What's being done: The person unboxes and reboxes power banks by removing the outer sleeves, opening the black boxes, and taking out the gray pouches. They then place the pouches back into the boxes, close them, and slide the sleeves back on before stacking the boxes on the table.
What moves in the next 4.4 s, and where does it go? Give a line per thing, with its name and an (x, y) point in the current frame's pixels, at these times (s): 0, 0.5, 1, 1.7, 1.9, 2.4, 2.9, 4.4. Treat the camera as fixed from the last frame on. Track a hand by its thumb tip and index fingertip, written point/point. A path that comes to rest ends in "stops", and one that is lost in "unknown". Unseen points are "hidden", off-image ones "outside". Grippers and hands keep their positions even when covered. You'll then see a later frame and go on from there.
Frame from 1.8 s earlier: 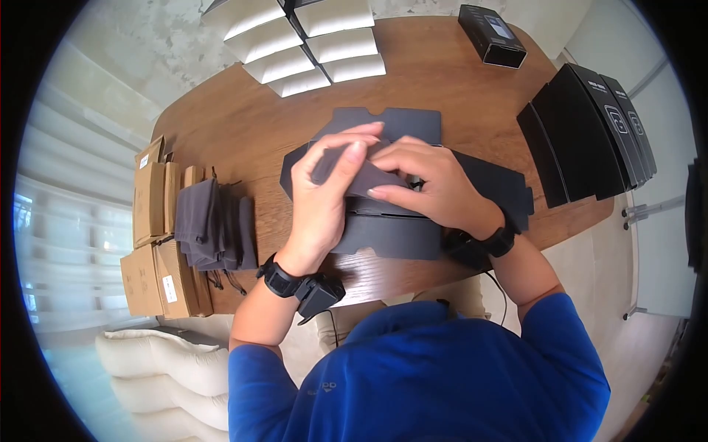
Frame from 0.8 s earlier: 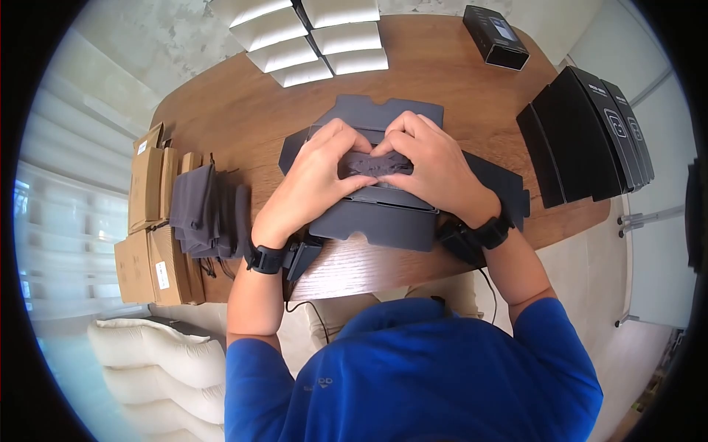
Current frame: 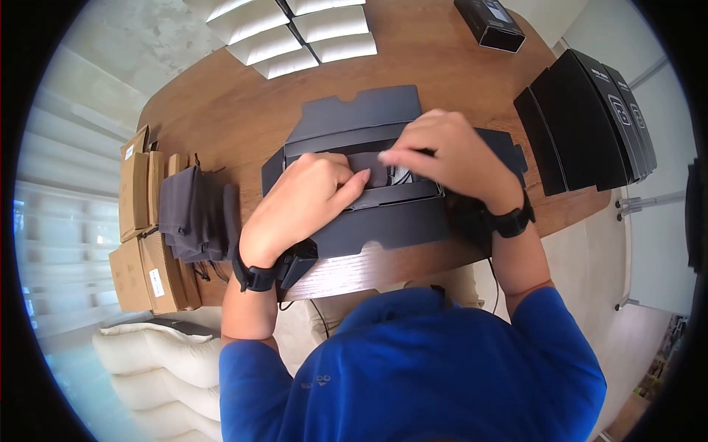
black box with robot logo: (371, 185) (371, 185) (371, 185) (368, 164) (365, 163) (369, 168) (375, 176) (370, 177)
left hand: (364, 176)/(345, 186) (371, 188)/(369, 182) (372, 179)/(364, 176) (291, 119)/(311, 109) (290, 127)/(313, 114) (286, 151)/(305, 119) (313, 162)/(323, 134) (339, 185)/(350, 160)
right hand: (394, 173)/(399, 170) (397, 176)/(399, 171) (383, 181)/(398, 176) (480, 162)/(468, 176) (464, 214)/(453, 230) (451, 216)/(442, 220) (417, 241)/(412, 197) (459, 151)/(514, 112)

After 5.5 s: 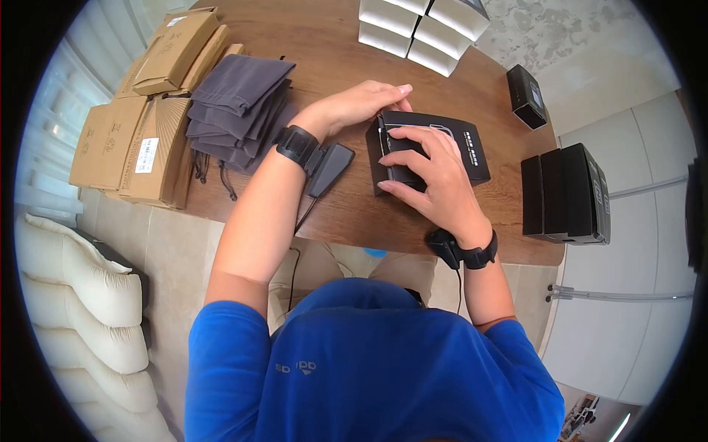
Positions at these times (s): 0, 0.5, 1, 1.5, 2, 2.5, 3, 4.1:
black box with robot logo: (431, 152) (437, 157) (430, 157) (456, 152) (490, 158) (490, 157) (496, 159) (497, 156)
printed power bank sleeve: outside outside outside outside outside outside outside (401, 127)
left hand: (410, 89)/(406, 115) (412, 94)/(405, 117) (419, 118)/(404, 131) (450, 143)/(427, 114) (477, 172)/(472, 142) outside (432, 39)/(428, 12) (397, 97)/(371, 60)
right hand: (389, 183)/(395, 164) (383, 204)/(380, 154) (480, 191)/(461, 185) (468, 199)/(490, 161) (502, 198)/(496, 175) (509, 198)/(494, 177) (516, 198)/(499, 175) (519, 193)/(497, 170)

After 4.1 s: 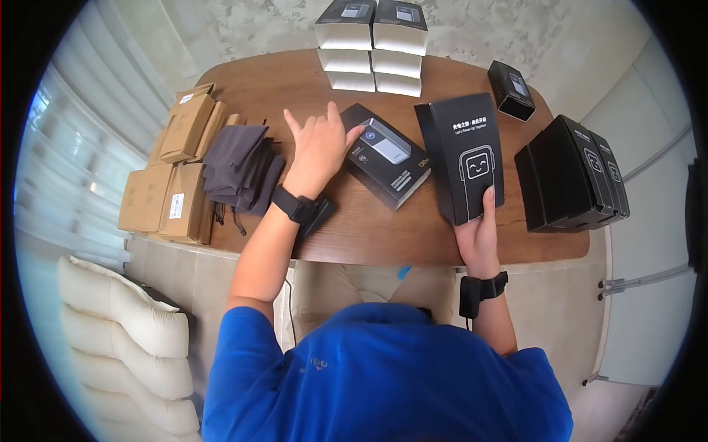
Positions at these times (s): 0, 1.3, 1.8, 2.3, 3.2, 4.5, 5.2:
black box with robot logo: (465, 157) (447, 183) (444, 191) (473, 209) hidden hidden hidden
printed power bank sleeve: (384, 155) (352, 127) (348, 130) (419, 168) (394, 177) (404, 178) (401, 171)
left hand: (357, 131)/(329, 106) (306, 92)/(307, 90) (295, 85)/(296, 83) (384, 128)/(383, 115) (370, 122)/(376, 125) (375, 128)/(378, 130) (368, 124)/(372, 128)
right hand: (494, 187)/(473, 170) (497, 194)/(483, 185) (483, 195)/(483, 184) (482, 198)/(487, 184) (421, 230)/(433, 190) (435, 223)/(447, 190) (431, 215)/(442, 191)

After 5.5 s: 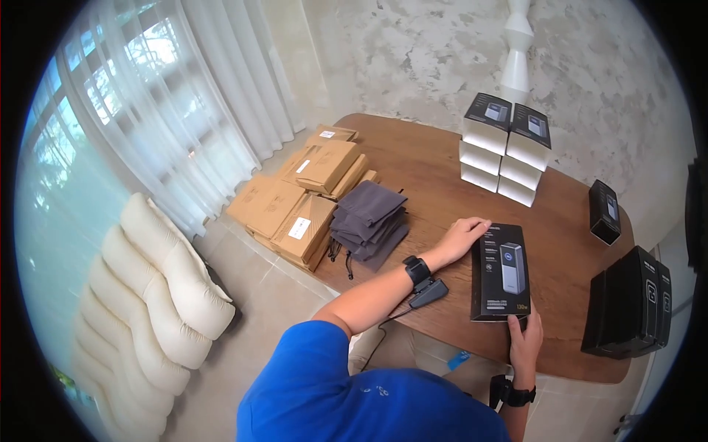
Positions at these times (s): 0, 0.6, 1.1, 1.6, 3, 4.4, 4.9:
printed power bank sleeve: (501, 272) (508, 275) (537, 288) (582, 226) (584, 198) stops
black box with robot logo: (635, 299) (635, 299) (635, 299) (635, 299) (635, 299) (638, 301) (538, 284)
left hand: (488, 223)/(488, 226) (466, 283)/(469, 292) (509, 297)/(499, 293) (577, 223)/(571, 228) (530, 254)/(533, 256) (513, 272)/(515, 279) (510, 253)/(512, 236)
right hand: (512, 317)/(528, 295) (520, 315)/(530, 295) (530, 333)/(549, 307) (547, 335)/(554, 327) unknown

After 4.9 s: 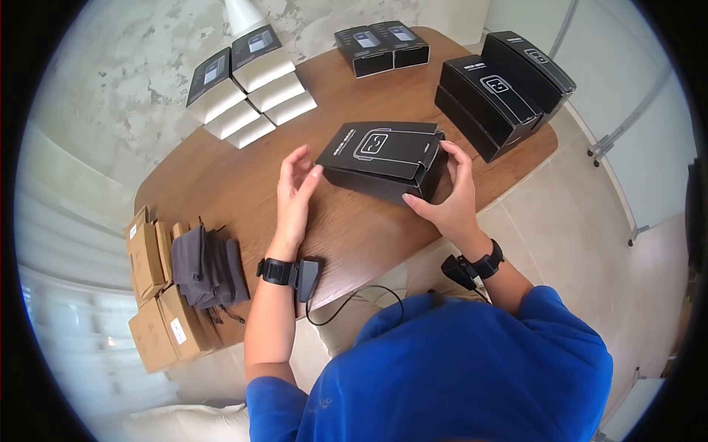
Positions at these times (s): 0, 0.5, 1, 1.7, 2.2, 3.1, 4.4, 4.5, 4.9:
black box with robot logo: (382, 158) (349, 210) (353, 214) (361, 246) (356, 205) (330, 217) (326, 217) stops
left hand: (318, 169)/(309, 152) (303, 169)/(306, 161) (295, 162)/(307, 164) (322, 171)/(339, 176) (309, 188)/(312, 169) (285, 182)/(290, 178) (297, 204)/(301, 188) (292, 201)/(299, 182) (251, 227)/(256, 203)
right hand: (407, 198)/(445, 141) (387, 249)/(387, 198) (392, 234)/(389, 185) (386, 212)/(393, 148) (412, 114)/(400, 111) (416, 178)/(405, 185) (356, 239)/(348, 216) stops

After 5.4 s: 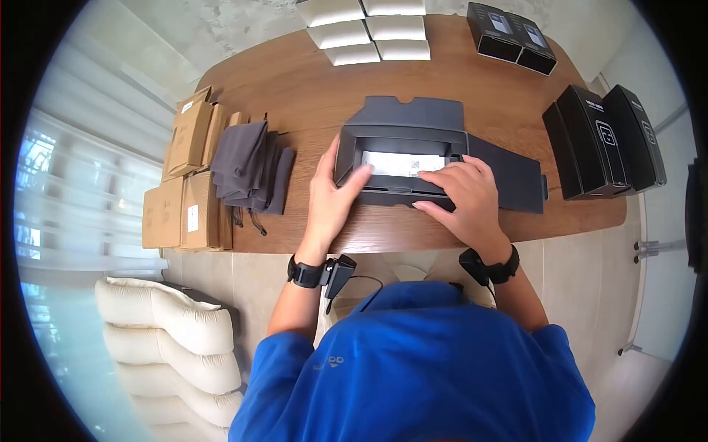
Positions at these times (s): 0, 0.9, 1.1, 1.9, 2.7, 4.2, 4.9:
gray drawstring pouch: (238, 149) (238, 149) (238, 149) (257, 126) (406, 93) (403, 127) (392, 153)
left hand: (358, 160)/(339, 136) (337, 174)/(331, 167) (274, 171)/(247, 158) (205, 166)/(224, 144) (384, 115)/(389, 95) (383, 131)/(391, 100) (377, 153)/(383, 134)
right hand: (422, 202)/(427, 176) (421, 201)/(428, 177) (421, 201)/(427, 177) (427, 195)/(433, 170) (436, 86)/(428, 78) (404, 115)/(407, 106) (411, 147)/(412, 140)

